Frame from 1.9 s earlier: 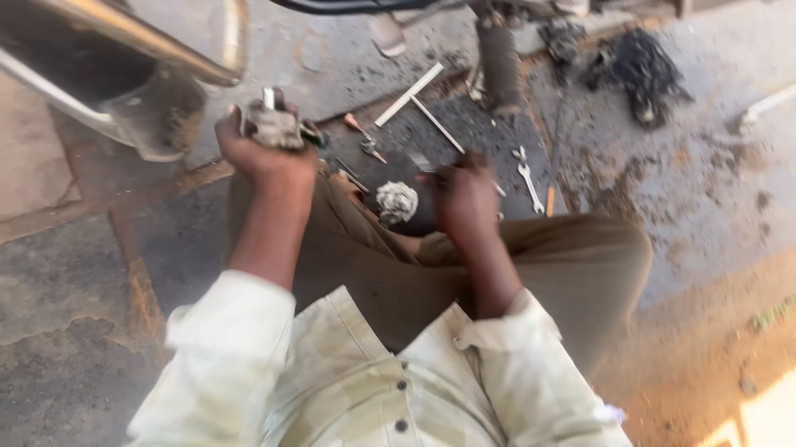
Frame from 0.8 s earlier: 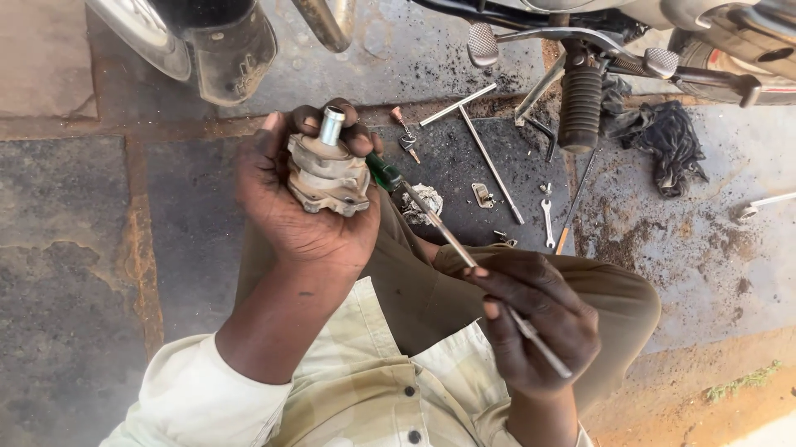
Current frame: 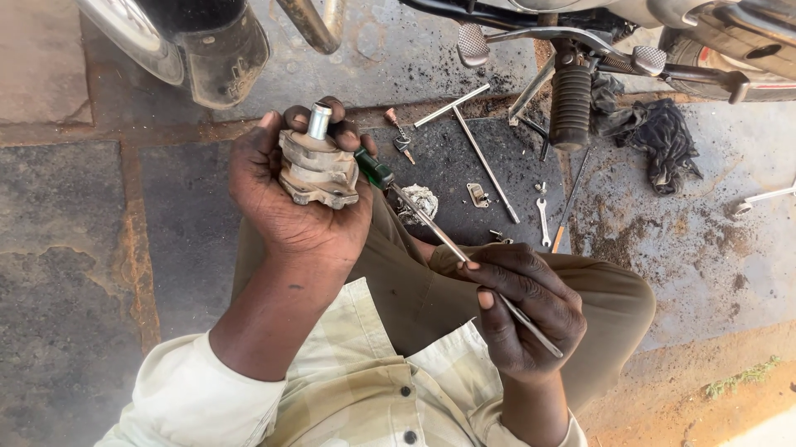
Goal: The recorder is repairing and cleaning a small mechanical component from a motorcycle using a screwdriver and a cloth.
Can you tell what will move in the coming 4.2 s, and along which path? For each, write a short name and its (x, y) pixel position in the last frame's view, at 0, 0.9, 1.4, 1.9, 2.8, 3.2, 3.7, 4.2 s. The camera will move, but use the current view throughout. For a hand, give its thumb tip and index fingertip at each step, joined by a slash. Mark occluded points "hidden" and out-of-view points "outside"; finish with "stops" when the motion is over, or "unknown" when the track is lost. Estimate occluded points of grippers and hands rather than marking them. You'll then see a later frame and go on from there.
metal valve housing with chrome spout: (318, 164) (426, 240) (422, 231) (406, 213) (406, 193) (412, 194) (409, 186) (409, 187)
green-handled screwdriver: (448, 242) (631, 274) (626, 307) (559, 349) (502, 343) (509, 294) stops
left hand: (264, 119)/(300, 129) (379, 164)/(435, 205) (383, 161)/(432, 191) (361, 160)/(406, 179) (353, 149)/(396, 163) (365, 153)/(400, 163) (361, 146)/(396, 160) (361, 145)/(395, 160)
right hand: (480, 288)/(476, 263) (661, 273)/(653, 262) (619, 322)/(587, 294) (526, 321)/(511, 310) (473, 257)/(488, 262) (457, 244)/(466, 240) (466, 235)/(479, 237) (466, 237)/(473, 239)

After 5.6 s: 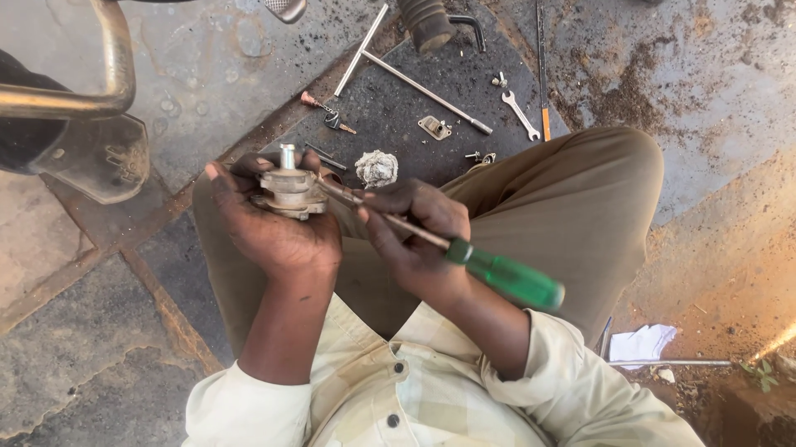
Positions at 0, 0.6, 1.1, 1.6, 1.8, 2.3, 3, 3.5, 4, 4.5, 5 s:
metal valve housing with chrome spout: (290, 189) (284, 206) (292, 214) (276, 208) (283, 210) (290, 213) (285, 213) (295, 217) (313, 227) (323, 241) (326, 239)
green-handled screwdriver: (440, 243) (469, 250) (466, 254) (450, 281) (437, 290) (454, 256) (440, 292) (430, 300) (437, 317) (446, 337) (443, 340)
left hand: (204, 174)/(262, 171) (193, 152)/(265, 177) (206, 145)/(284, 185) (165, 164)/(257, 177) (174, 183)/(257, 182) (188, 151)/(286, 191) (177, 159)/(275, 191) (209, 156)/(287, 192) (200, 192)/(309, 209) (206, 251)/(321, 226) (206, 251)/(325, 222)
right hand: (363, 214)/(373, 209) (381, 233)/(390, 226) (375, 243)/(384, 237) (360, 259)/(371, 253) (348, 252)/(358, 244) (367, 253)/(369, 243) (354, 264)/(357, 251) (358, 275)/(362, 266) (349, 280)/(360, 272) (354, 295)/(363, 285) (349, 296)/(363, 282)

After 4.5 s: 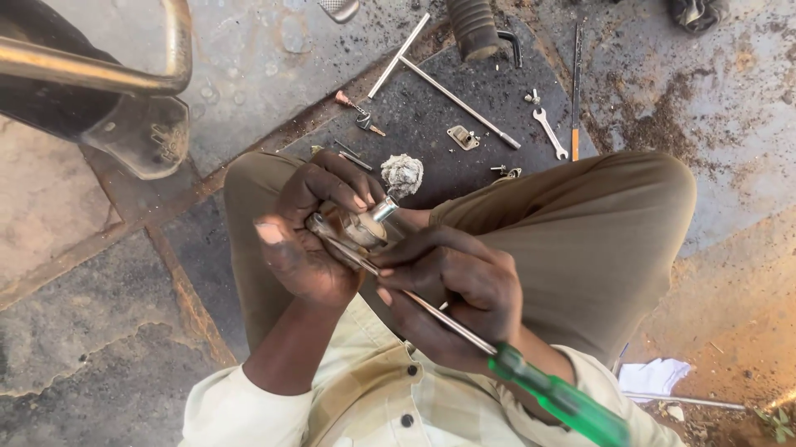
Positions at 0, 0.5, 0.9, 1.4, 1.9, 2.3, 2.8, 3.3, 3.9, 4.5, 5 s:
metal valve housing with chrome spout: (357, 232) (360, 231) (348, 229) (365, 253) (338, 253) (349, 262) (354, 260) (361, 274) (361, 261) (355, 255) (356, 269)
green-handled screwdriver: (473, 339) (469, 342) (480, 359) (474, 382) (500, 357) (510, 347) (502, 369) (489, 366) (538, 348) (502, 363) (541, 366)
left hand: (248, 231)/(354, 218) (248, 231)/(358, 215) (259, 270)/(338, 185) (323, 350)/(349, 205) (314, 360)/(298, 219) (350, 383)/(324, 232) (346, 370)/(336, 215) (366, 387)/(368, 247) (327, 359)/(348, 204) (320, 344)/(344, 198) (333, 377)/(342, 220)
right hand: (383, 289)/(394, 280) (378, 290)/(394, 276) (390, 301)/(398, 292) (394, 316)/(400, 307) (388, 308)/(394, 300) (391, 309)/(405, 299) (415, 318)/(419, 312) (410, 327)/(398, 315) (412, 296)/(420, 291) (406, 292)/(420, 293) (427, 301)/(446, 302)

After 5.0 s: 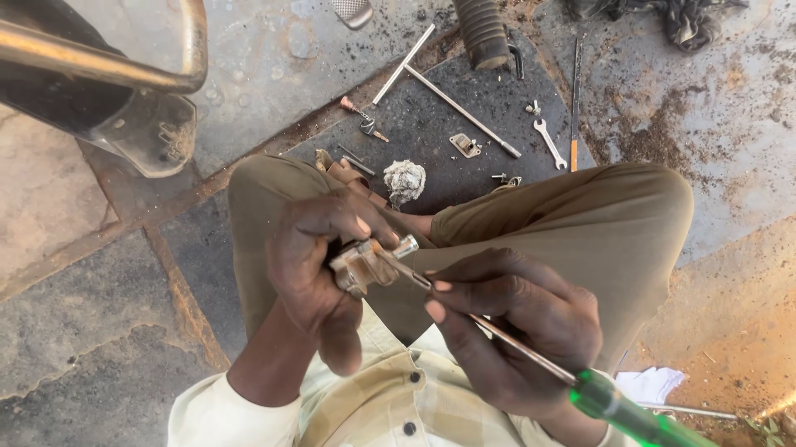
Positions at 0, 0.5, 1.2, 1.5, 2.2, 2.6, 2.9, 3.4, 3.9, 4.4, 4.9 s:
metal valve housing with chrome spout: (366, 266) (370, 267) (356, 247) (357, 246) (356, 265) (365, 266) (367, 272) (378, 271) (361, 274) (355, 270) (357, 210)
green-handled screwdriver: (547, 364) (559, 362) (483, 369) (443, 379) (510, 350) (509, 377) (498, 380) (560, 355) (561, 373) (522, 377) (517, 257)
left hand: (342, 372)/(352, 218) (361, 364)/(356, 219) (314, 337)/(336, 197) (309, 341)/(333, 197) (312, 364)/(336, 219) (326, 357)/(355, 212) (328, 361)/(369, 213) (370, 382)/(381, 223) (284, 358)/(348, 210) (273, 302)/(351, 199) (350, 180)/(350, 161)
right hand: (435, 299)/(453, 300) (439, 296)/(450, 294) (390, 301)/(400, 301) (391, 298)/(394, 301) (390, 315)/(400, 305) (405, 315)/(407, 311) (408, 335)/(401, 336) (412, 321)/(421, 313) (434, 315)/(448, 310) (420, 308)/(423, 308) (453, 213)/(456, 206)

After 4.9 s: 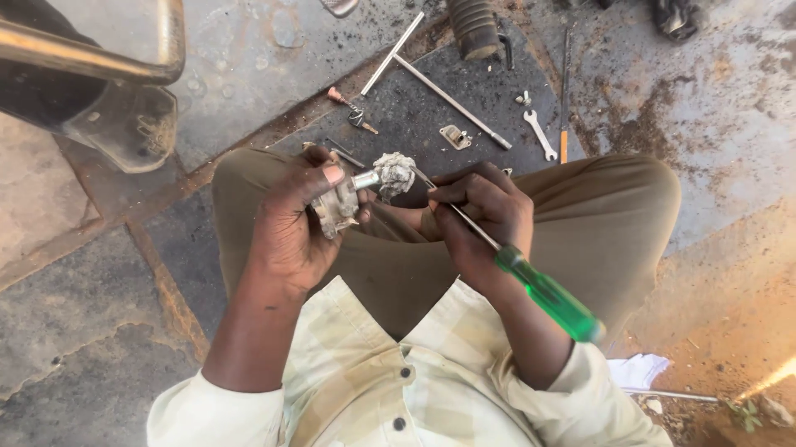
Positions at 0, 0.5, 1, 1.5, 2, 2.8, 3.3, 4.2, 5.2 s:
metal valve housing with chrome spout: (337, 204) outside (450, 1) (322, 51) (280, 177) (230, 152) (262, 179) (339, 247) (310, 297)
green-handled screwdriver: (498, 248) hidden hidden (388, 144) (305, 184) stops
crumpled white cloth: (394, 174) (394, 174) (394, 174) (394, 174) (352, 190) (246, 246) (228, 186) (253, 180) (422, 178)
left hand: (329, 174)/(329, 154) outside (458, 0)/outside (319, 38)/(334, 0) (209, 141)/(290, 125) (155, 137)/(209, 106) (236, 165)/(237, 135) (313, 234)/(336, 191) (216, 352)/(276, 183)
right hand: (435, 205)/(438, 198) (412, 203)/(412, 196) (420, 197)/(420, 195) (435, 179)/(437, 166) (402, 195)/(407, 178) (390, 186)/(371, 166) (404, 174)/(386, 134) (412, 158)/(408, 111) (431, 191)/(448, 161)

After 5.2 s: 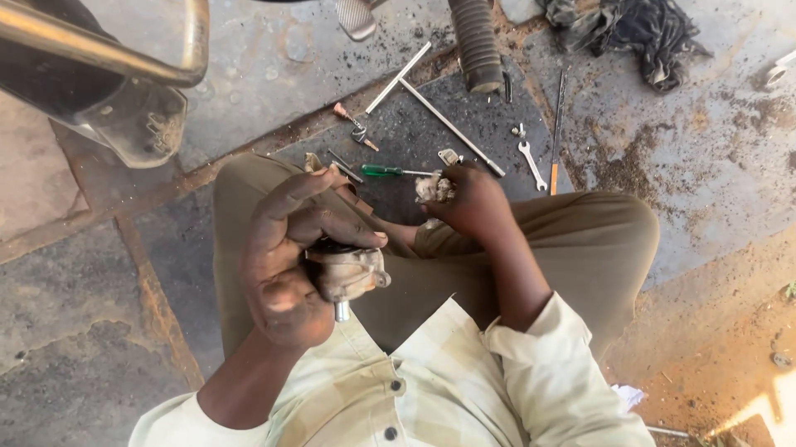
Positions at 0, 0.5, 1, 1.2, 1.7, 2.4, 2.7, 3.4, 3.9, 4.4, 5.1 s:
metal valve housing with chrome spout: (347, 274) (356, 274) (340, 157) (358, 172) (342, 194) (331, 252) (389, 277) (409, 282) (441, 311) (433, 340) (416, 343)
green-handled screwdriver: (402, 171) (402, 171) (402, 171) (402, 171) (454, 184) (547, 206) (625, 379) (550, 425) (572, 403) outside outside
crumpled white cloth: (433, 190) (441, 188) (479, 138) (456, 156) (402, 143) stops
left hand: (271, 308)/(319, 173) (243, 254)/(354, 181) (313, 139)/(344, 137) (338, 163)/(363, 148) (293, 147)/(357, 159) (283, 187)/(352, 222) (343, 210)/(411, 239) (361, 227)/(422, 243) (418, 235)/(466, 299) (394, 261)/(462, 320) (361, 264)/(440, 313)
right hand: (427, 206)/(445, 181) (434, 158)/(452, 171) (482, 121)/(496, 129) (473, 127)/(470, 134) (436, 185)/(439, 177) (525, 251)/(486, 234) (596, 365)/(607, 350) (498, 355)/(504, 354) (501, 375)/(511, 362) (500, 402)/(522, 394) (499, 429)/(534, 427)

